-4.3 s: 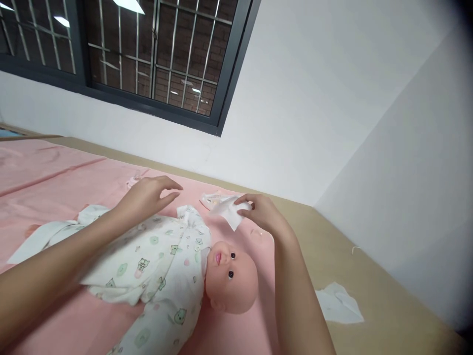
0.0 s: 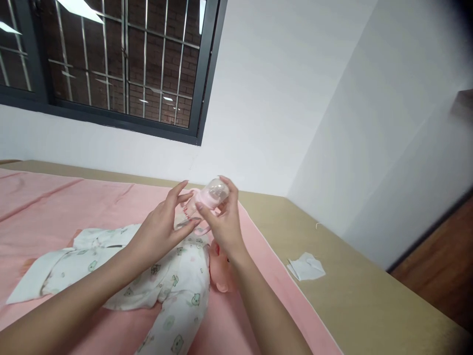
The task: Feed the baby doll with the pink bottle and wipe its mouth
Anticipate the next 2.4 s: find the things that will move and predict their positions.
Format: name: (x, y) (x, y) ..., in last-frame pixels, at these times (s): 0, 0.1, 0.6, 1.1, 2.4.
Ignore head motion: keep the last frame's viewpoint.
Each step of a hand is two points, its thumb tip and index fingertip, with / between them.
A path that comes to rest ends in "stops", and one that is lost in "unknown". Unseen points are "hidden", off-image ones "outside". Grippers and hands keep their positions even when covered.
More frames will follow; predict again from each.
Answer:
pink baby bottle: (200, 203) (217, 199) (245, 219) stops
clear bottle cap: (217, 189) (239, 184) (250, 209) stops
left hand: (196, 217)/(187, 181) (201, 224)/(199, 190) (243, 289)/(261, 281) (247, 290)/(249, 280) (246, 274)/(256, 273)
right hand: (200, 202)/(219, 177) (221, 193)/(241, 173) (243, 216)/(251, 204) stops

